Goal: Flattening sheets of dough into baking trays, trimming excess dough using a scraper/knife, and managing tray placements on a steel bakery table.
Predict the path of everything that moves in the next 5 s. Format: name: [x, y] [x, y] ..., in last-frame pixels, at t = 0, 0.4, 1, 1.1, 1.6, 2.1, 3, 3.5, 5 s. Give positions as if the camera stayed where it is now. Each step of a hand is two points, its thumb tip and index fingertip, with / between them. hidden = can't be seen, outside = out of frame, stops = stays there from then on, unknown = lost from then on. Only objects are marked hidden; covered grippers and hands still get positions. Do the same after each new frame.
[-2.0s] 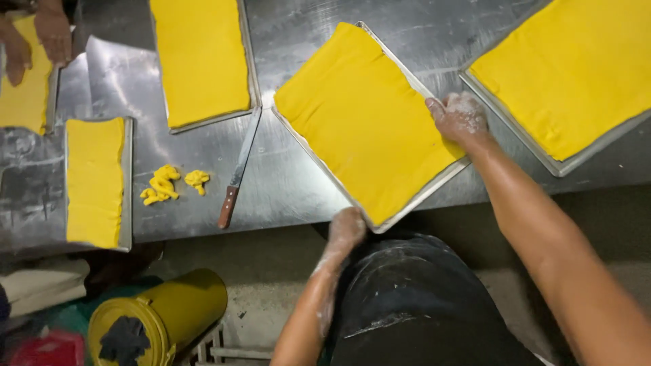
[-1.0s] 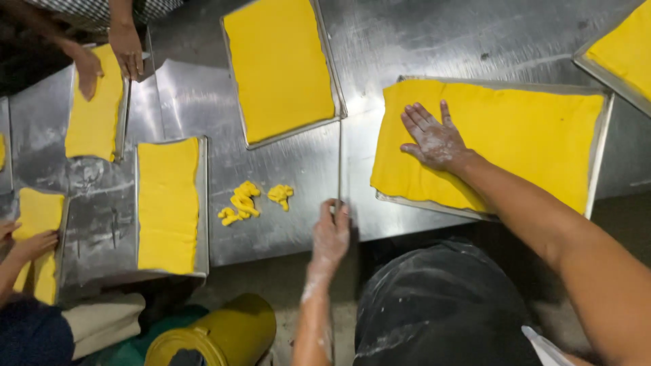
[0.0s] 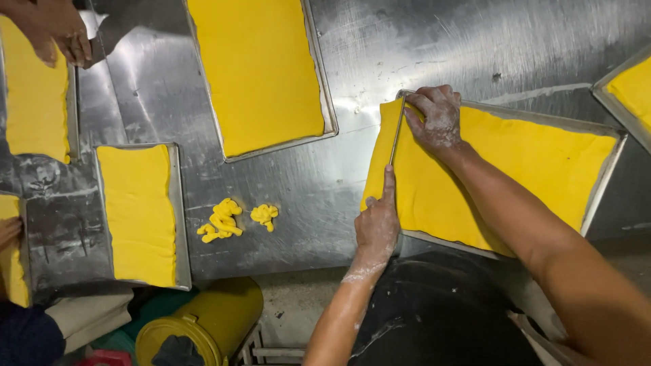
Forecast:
metal baking tray with yellow dough sheet: [488, 173] [488, 173] [488, 173] [488, 173] [488, 173] [488, 173] [488, 173] [480, 179] [501, 181]
long knife with wooden handle: [393, 158] [390, 154] [380, 195] [373, 218] [365, 246] [310, 274] [250, 293] [308, 204] [304, 213]
strip of yellow dough: [380, 153] [380, 153] [380, 153] [380, 153] [380, 153] [377, 169] [251, 218] stops
left hand: [385, 208]/[384, 168] [381, 205]/[383, 163] [370, 242]/[371, 205] [362, 266]/[366, 228] [349, 297]/[355, 262] [315, 324]/[301, 297] [271, 319]/[246, 313] [309, 244]/[299, 229] [444, 230]/[412, 195]
right hand: [406, 111]/[408, 98] [405, 107]/[408, 99] [396, 155]/[378, 145] [398, 152]/[380, 145] [391, 191]/[367, 191] [379, 199]/[363, 184] [301, 205]/[294, 173] [436, 248]/[440, 235] [447, 176]/[455, 135]

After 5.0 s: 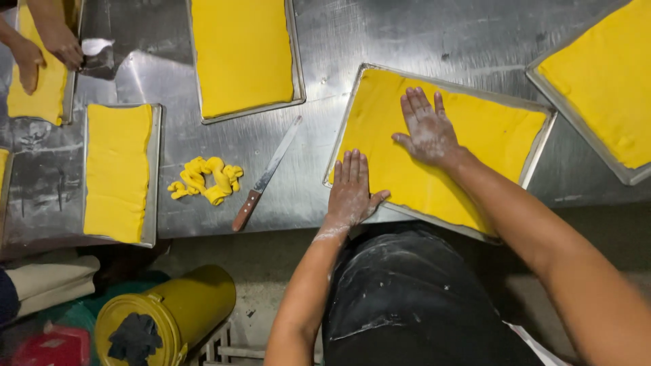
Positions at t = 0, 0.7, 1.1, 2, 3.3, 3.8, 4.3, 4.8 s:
metal baking tray with yellow dough sheet: [439, 150] [439, 150] [439, 150] [439, 149] [440, 151] [434, 104] [461, 78] [522, 5]
metal baking tray with yellow dough sheet: [602, 86] [602, 86] [602, 86] [602, 86] [602, 86] outside outside outside
left hand: [388, 191]/[362, 156] [397, 101]/[370, 76] [417, 101]/[398, 69] [512, 141]/[496, 98] [391, 195]/[399, 205] [362, 183]/[358, 187] [377, 162]/[379, 165] [426, 104]/[423, 109]
right hand: [395, 142]/[402, 104] [462, 141]/[480, 104] [501, 172]/[525, 138] [541, 166]/[555, 149] [518, 115]/[541, 114] [599, 157]/outside outside outside

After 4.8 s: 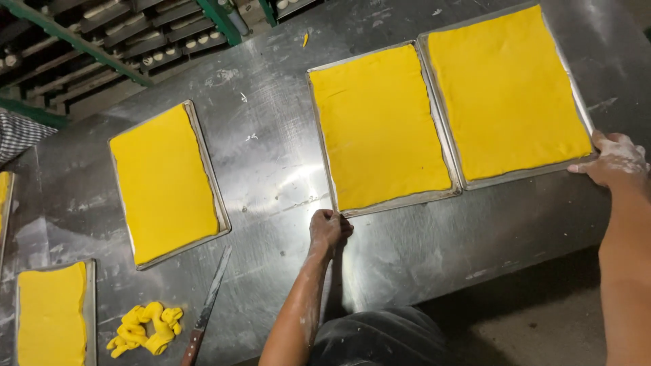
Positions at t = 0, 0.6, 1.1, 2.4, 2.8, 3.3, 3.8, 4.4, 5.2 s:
metal baking tray with yellow dough sheet: [382, 128] [387, 127] [382, 135] [397, 143] stops
metal baking tray with yellow dough sheet: [505, 95] [474, 84] [474, 84] [474, 84] [474, 84] [474, 84] [474, 84] [474, 84] hidden
metal baking tray with yellow dough sheet: [168, 183] [168, 183] [168, 183] [176, 182] [199, 185] [257, 240] [267, 235] stops
left hand: [336, 212]/[336, 215] [279, 294]/[280, 290] [276, 322]/[280, 319] [148, 248]/[150, 249] [170, 259]/[175, 256] [253, 324]/[241, 319] [276, 337]/[258, 317] [286, 307]/[252, 285] [266, 276]/[235, 256]
right hand: [570, 171]/[600, 133] [341, 55]/[340, 35] [286, 87]/[290, 85] [242, 209]/[244, 208] [286, 200]/[284, 199] [335, 283]/[340, 268] [342, 300]/[335, 281] [322, 292]/[318, 252] [299, 259]/[300, 221]

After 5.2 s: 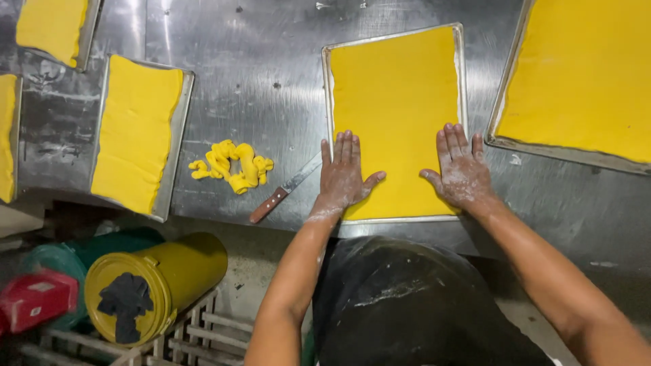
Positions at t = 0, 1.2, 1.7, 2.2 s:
left hand: [382, 173]/[353, 138] [375, 87]/[351, 51] [297, 171]/[288, 167] [283, 217]/[278, 208]
right hand: [423, 171]/[445, 132] [407, 75]/[430, 34] [392, 189]/[400, 147] [359, 218]/[347, 197]

